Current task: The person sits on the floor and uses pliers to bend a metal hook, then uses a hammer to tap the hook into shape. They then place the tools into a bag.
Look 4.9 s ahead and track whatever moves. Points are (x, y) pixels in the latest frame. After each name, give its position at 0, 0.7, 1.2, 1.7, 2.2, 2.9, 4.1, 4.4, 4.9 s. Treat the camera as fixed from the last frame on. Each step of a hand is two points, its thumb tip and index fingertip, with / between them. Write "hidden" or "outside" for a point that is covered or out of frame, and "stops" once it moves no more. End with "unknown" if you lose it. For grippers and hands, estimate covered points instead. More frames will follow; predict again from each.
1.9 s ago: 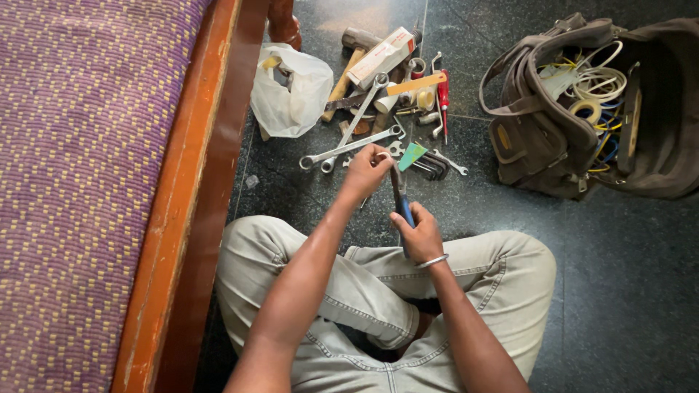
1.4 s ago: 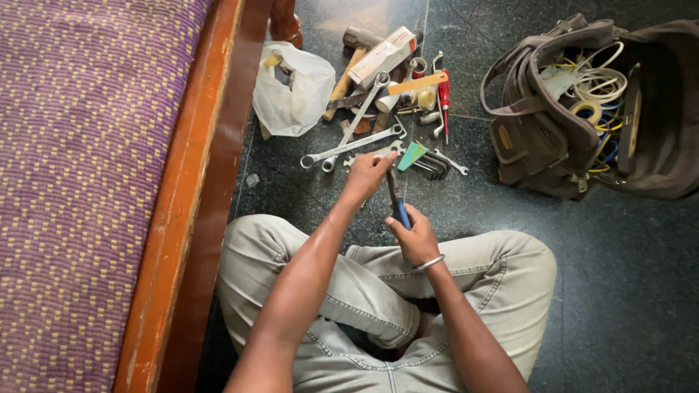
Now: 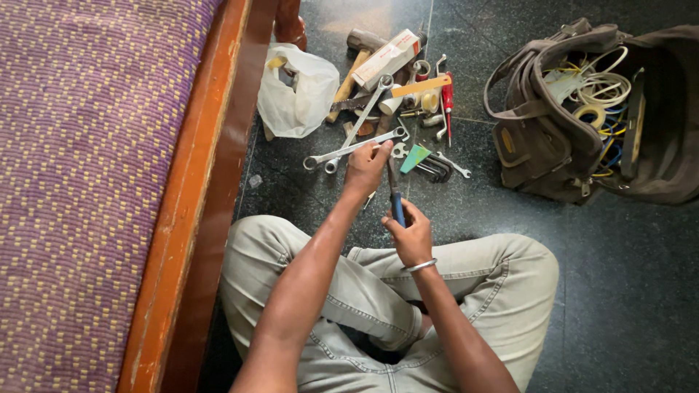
blue-handled pliers: (395, 196) (396, 194) (399, 192) (401, 200) (393, 211) (387, 210) (398, 209) stops
white plastic cable clip hook: (378, 146) (377, 145) (380, 142) (384, 149) (379, 153) (373, 139) hidden hidden (398, 170)
left hand: (389, 143)/(384, 157) (389, 143)/(383, 158) (391, 138)/(389, 147) (394, 145)/(382, 162) (392, 150)/(375, 163) (375, 137)/(372, 148) (379, 156)/(379, 160) (379, 159)/(381, 169) (398, 171)/(396, 168)
right hand: (384, 219)/(390, 202) (387, 219)/(391, 204) (388, 215)/(395, 195) (394, 223)/(393, 212) (390, 230)/(382, 222) (393, 239)/(378, 216) (396, 232)/(387, 219) (398, 233)/(391, 221) (398, 233)/(391, 224)

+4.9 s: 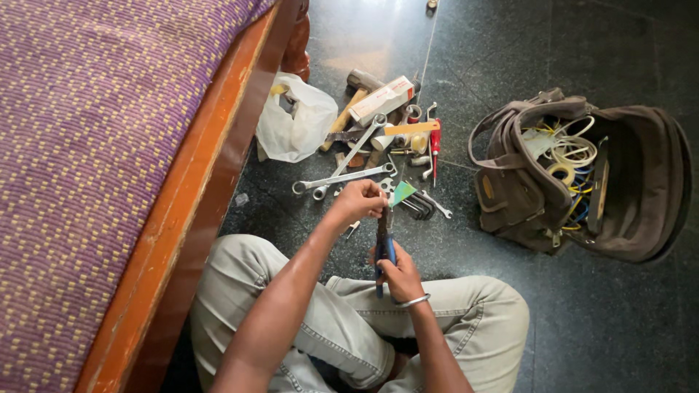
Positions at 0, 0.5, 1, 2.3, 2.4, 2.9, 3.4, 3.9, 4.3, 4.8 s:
white plastic cable clip hook: (386, 200) (386, 191) (381, 182) (385, 192) (385, 192) (383, 192) (383, 189) (376, 191) hidden hidden
left hand: (385, 202)/(383, 198) (388, 197)/(384, 194) (378, 181)/(377, 182) (384, 194)/(383, 194) (383, 193)/(383, 193) (379, 195)/(379, 195) (382, 190)/(379, 202) (378, 184)/(382, 196) (376, 180)/(381, 194) (371, 178)/(376, 191)
right hand: (381, 262)/(374, 251) (382, 261)/(377, 248) (388, 259)/(379, 239) (387, 258)/(380, 241) (387, 259)/(380, 240) (385, 258)/(379, 243) (376, 247)/(381, 243) (372, 247)/(376, 244) (372, 245)/(366, 240) (366, 245)/(366, 239)

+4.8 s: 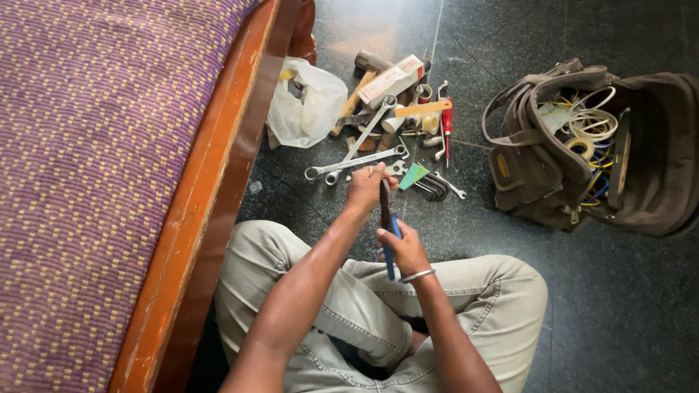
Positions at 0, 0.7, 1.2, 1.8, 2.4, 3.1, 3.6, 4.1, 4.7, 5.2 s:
blue-handled pliers: (388, 219) (386, 221) (402, 218) (398, 221) (393, 222) (387, 216) (383, 218) (386, 219) (399, 217) (399, 217)
left hand: (383, 163)/(388, 177) (381, 166)/(387, 180) (399, 173)/(407, 177) (397, 171)/(402, 178) (390, 172)/(395, 181) (378, 164)/(384, 175) (379, 164)/(384, 176) (383, 166)/(389, 179) (389, 169)/(399, 176) (390, 167)/(400, 176)
right hand: (380, 231)/(380, 225) (381, 233)/(375, 226) (391, 231)/(393, 229) (387, 232)/(389, 227) (384, 233)/(386, 230) (377, 230)/(383, 221) (379, 229)/(372, 223) (378, 232)/(377, 226) (387, 231)/(393, 223) (388, 228)/(397, 220)

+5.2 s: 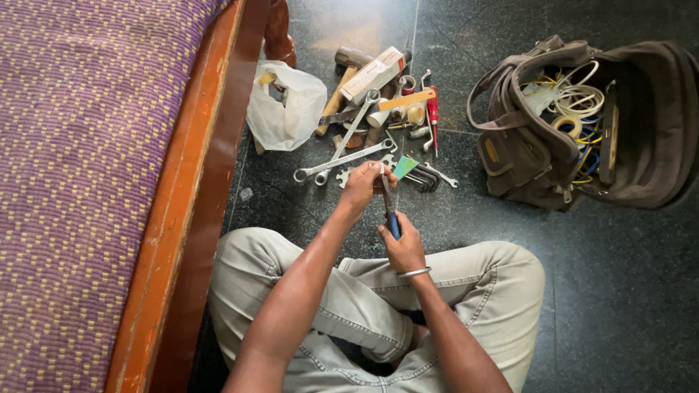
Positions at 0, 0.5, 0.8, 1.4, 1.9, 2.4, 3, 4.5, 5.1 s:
blue-handled pliers: (390, 213) (389, 212) (387, 213) (385, 212) (379, 213) (380, 209) (375, 213) (399, 219) (405, 216)
white plastic cable clip hook: (381, 169) (380, 169) (378, 170) (372, 170) (360, 164) (355, 166) (352, 164) (362, 153) (369, 163)
left hand: (377, 164)/(388, 172) (377, 164)/(384, 173) (377, 165)/(383, 174) (380, 166)/(384, 176) (371, 161)/(376, 173) (366, 159)/(372, 170) (364, 156)/(369, 166) (356, 149)/(371, 155) (368, 161)/(372, 158)
right hand: (380, 225)/(388, 217) (379, 227)/(387, 217) (378, 227)/(386, 217) (376, 227)/(384, 219) (371, 226)/(371, 220) (371, 225)/(379, 214) (368, 224)/(366, 222) (392, 233)/(390, 225) (395, 228)/(395, 220)

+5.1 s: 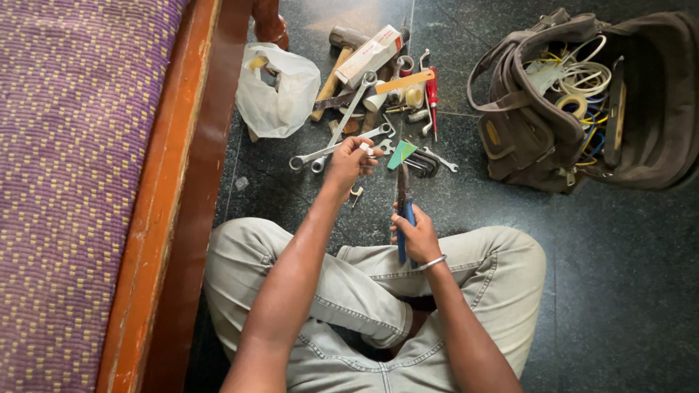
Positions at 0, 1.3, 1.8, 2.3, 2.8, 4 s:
blue-handled pliers: (404, 204) (393, 214) (390, 213) (393, 209) (393, 207) (384, 206)
white plastic cable clip hook: (367, 150) (369, 177) (368, 177) (375, 191) stops
small metal nail: hidden (387, 177) (385, 179) (388, 176) (390, 172) (379, 164)
left hand: (366, 147)/(370, 145) (366, 176)/(361, 175) (366, 177)/(360, 175) (365, 178)/(360, 173) (370, 176)/(364, 174) (385, 175)/(382, 184)
right hand: (394, 217)/(394, 208) (389, 221)/(386, 223) (387, 224)/(382, 227) (396, 215)/(388, 219) (400, 213)/(384, 215) (429, 191)/(390, 197)

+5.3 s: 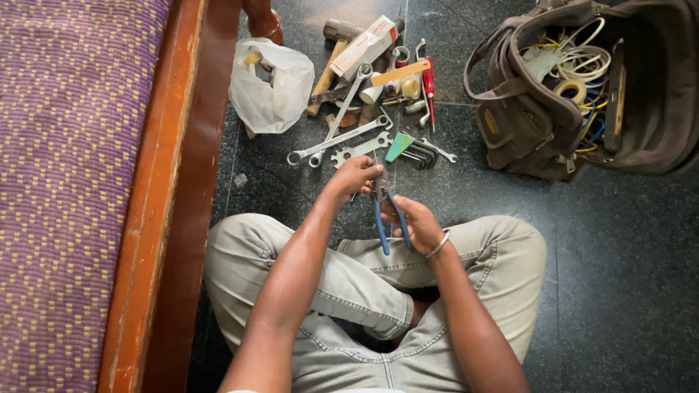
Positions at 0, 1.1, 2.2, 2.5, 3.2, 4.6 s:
blue-handled pliers: (386, 203) (377, 207) (409, 199) (409, 200) (415, 195) (399, 187)
white plastic cable clip hook: hidden (356, 192) (356, 192) (356, 192) (361, 163) (339, 125)
small metal nail: (376, 158) hidden hidden (370, 174) stops
left hand: (381, 167)/(380, 173) (367, 159)/(373, 168) (358, 172)/(359, 169) (355, 172)/(354, 168) (363, 162)/(356, 166) (340, 123)/(341, 118)
right hand: (401, 196)/(386, 200) (386, 232)/(372, 212) (407, 203)/(405, 201) (408, 203)/(405, 202) (403, 201)/(407, 196) (398, 214)/(415, 191)

